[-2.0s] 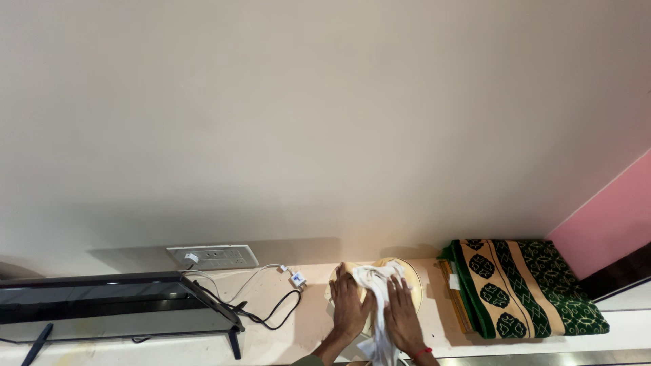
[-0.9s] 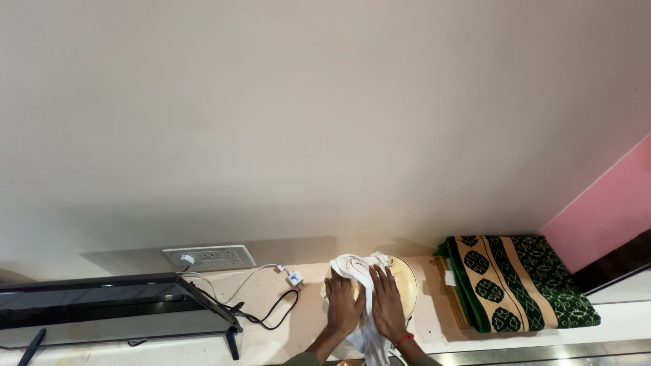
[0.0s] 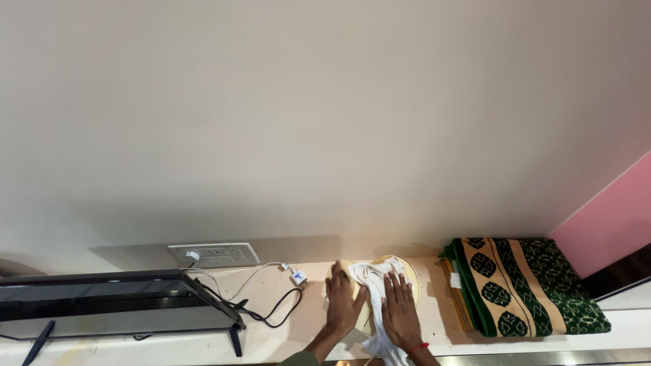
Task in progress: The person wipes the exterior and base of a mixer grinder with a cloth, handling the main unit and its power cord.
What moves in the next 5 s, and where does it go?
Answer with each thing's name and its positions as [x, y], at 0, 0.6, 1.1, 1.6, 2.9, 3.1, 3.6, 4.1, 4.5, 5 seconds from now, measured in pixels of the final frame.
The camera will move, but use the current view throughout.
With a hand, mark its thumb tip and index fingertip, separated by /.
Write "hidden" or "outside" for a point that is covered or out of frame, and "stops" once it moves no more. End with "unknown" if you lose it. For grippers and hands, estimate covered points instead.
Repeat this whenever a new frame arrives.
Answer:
white cloth: [378, 300] [379, 300] [369, 292] [366, 286] [378, 287] [367, 289] [376, 287] [373, 293] [382, 299] [354, 286]
left hand: [365, 287]/[346, 271] [368, 288]/[352, 272] [364, 289]/[347, 268] [368, 289]/[351, 268] [355, 285]/[340, 280] [346, 285]/[329, 277] [354, 287]/[338, 283] [361, 286]/[341, 274] [374, 289]/[355, 281] [366, 299]/[347, 268]
right hand: [385, 297]/[388, 273] [383, 303]/[390, 278] [376, 298]/[380, 274] [374, 284]/[372, 263] [373, 270]/[373, 256] [368, 289]/[371, 267] [366, 266]/[365, 255] [378, 295]/[382, 272] [372, 263]/[367, 259] [351, 267]/[346, 260]

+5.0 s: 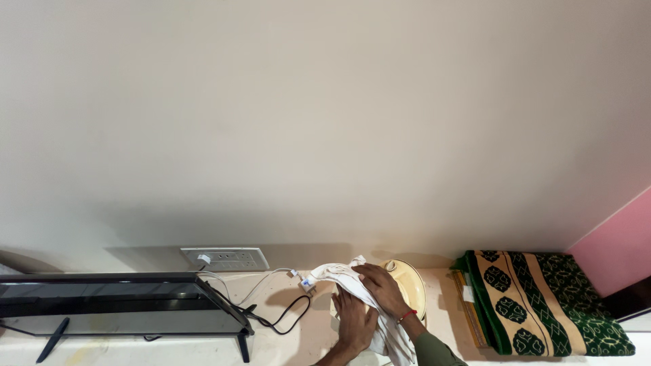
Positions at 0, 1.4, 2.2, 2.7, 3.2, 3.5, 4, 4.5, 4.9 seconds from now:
white cloth: [364, 296] [384, 284] [411, 289] [401, 288] [388, 282] [386, 279] [382, 274] [381, 273] [390, 279]
cream mixer grinder base: [380, 303] [394, 303] [404, 301] [395, 300] [384, 295] [380, 295] [380, 294] [377, 295] [383, 295]
left hand: [375, 309]/[357, 277] [379, 299]/[371, 273] [395, 304]/[401, 277] [392, 312]/[388, 285] [386, 307]/[373, 299] [376, 293]/[367, 290] [371, 284]/[364, 275] [369, 295]/[362, 275] [395, 311]/[392, 289]
right hand: [361, 276]/[356, 269] [387, 294]/[381, 269] [412, 295]/[430, 278] [405, 299]/[417, 272] [398, 296]/[412, 278] [390, 296]/[405, 275] [368, 319]/[394, 276] [374, 304]/[392, 266] [390, 308]/[410, 267]

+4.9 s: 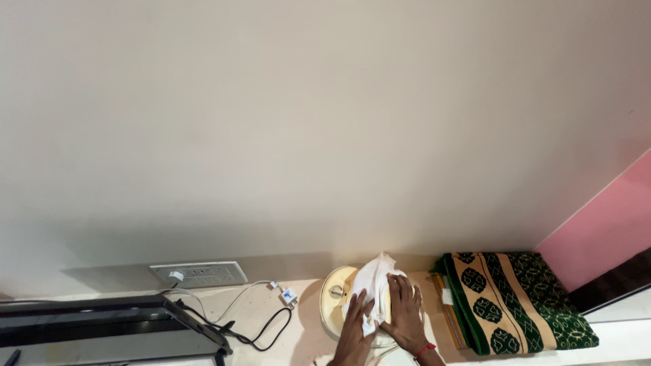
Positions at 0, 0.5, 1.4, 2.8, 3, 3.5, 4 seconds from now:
white cloth: [370, 289] [357, 293] [364, 297] [355, 307] [355, 291] [357, 300] [365, 297]
left hand: [377, 322]/[372, 299] [345, 287]/[356, 289] [366, 304]/[365, 286] [352, 307]/[350, 289] [353, 286]/[354, 273] [353, 300]/[349, 282] [366, 293]/[358, 274]
right hand: [371, 319]/[390, 276] [363, 324]/[372, 283] [370, 290]/[379, 273] [366, 294]/[372, 273] [368, 296]/[370, 271] [368, 284]/[374, 265] [367, 292]/[370, 262]

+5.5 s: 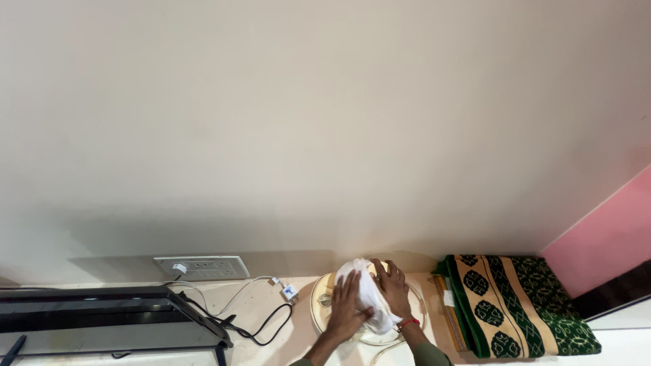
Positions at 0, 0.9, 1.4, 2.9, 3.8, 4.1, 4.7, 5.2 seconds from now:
white cloth: [364, 294] [349, 289] [333, 295] [352, 282] [343, 293] [347, 297] [345, 294] [343, 291]
cream mixer grinder base: [356, 304] [349, 302] [344, 303] [339, 306] [337, 306] [338, 306] [334, 307] [332, 308]
left hand: [376, 312]/[357, 273] [342, 291]/[343, 268] [329, 291]/[329, 272] [343, 289]/[341, 268] [325, 275]/[323, 267] [326, 271]/[324, 264] [326, 271]/[324, 264] [324, 281]/[320, 265]
right hand: [369, 279]/[373, 260] [359, 284]/[360, 258] [351, 282]/[368, 258] [347, 289]/[344, 270] [338, 292]/[335, 288] [336, 289]/[336, 284] [338, 291]/[338, 286] [333, 296]/[325, 285]

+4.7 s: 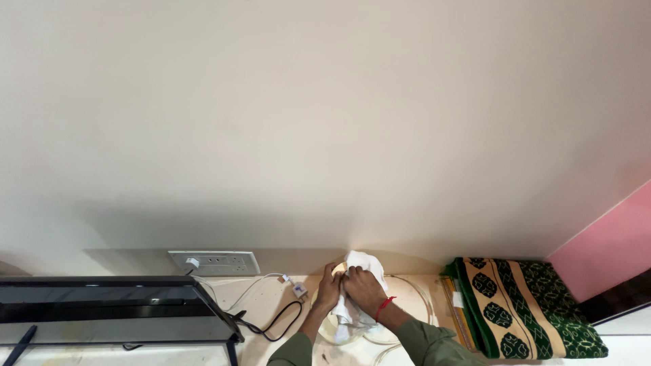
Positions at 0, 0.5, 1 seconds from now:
left hand: [340, 268]/[338, 261] [339, 277]/[334, 262] [331, 291]/[336, 274]

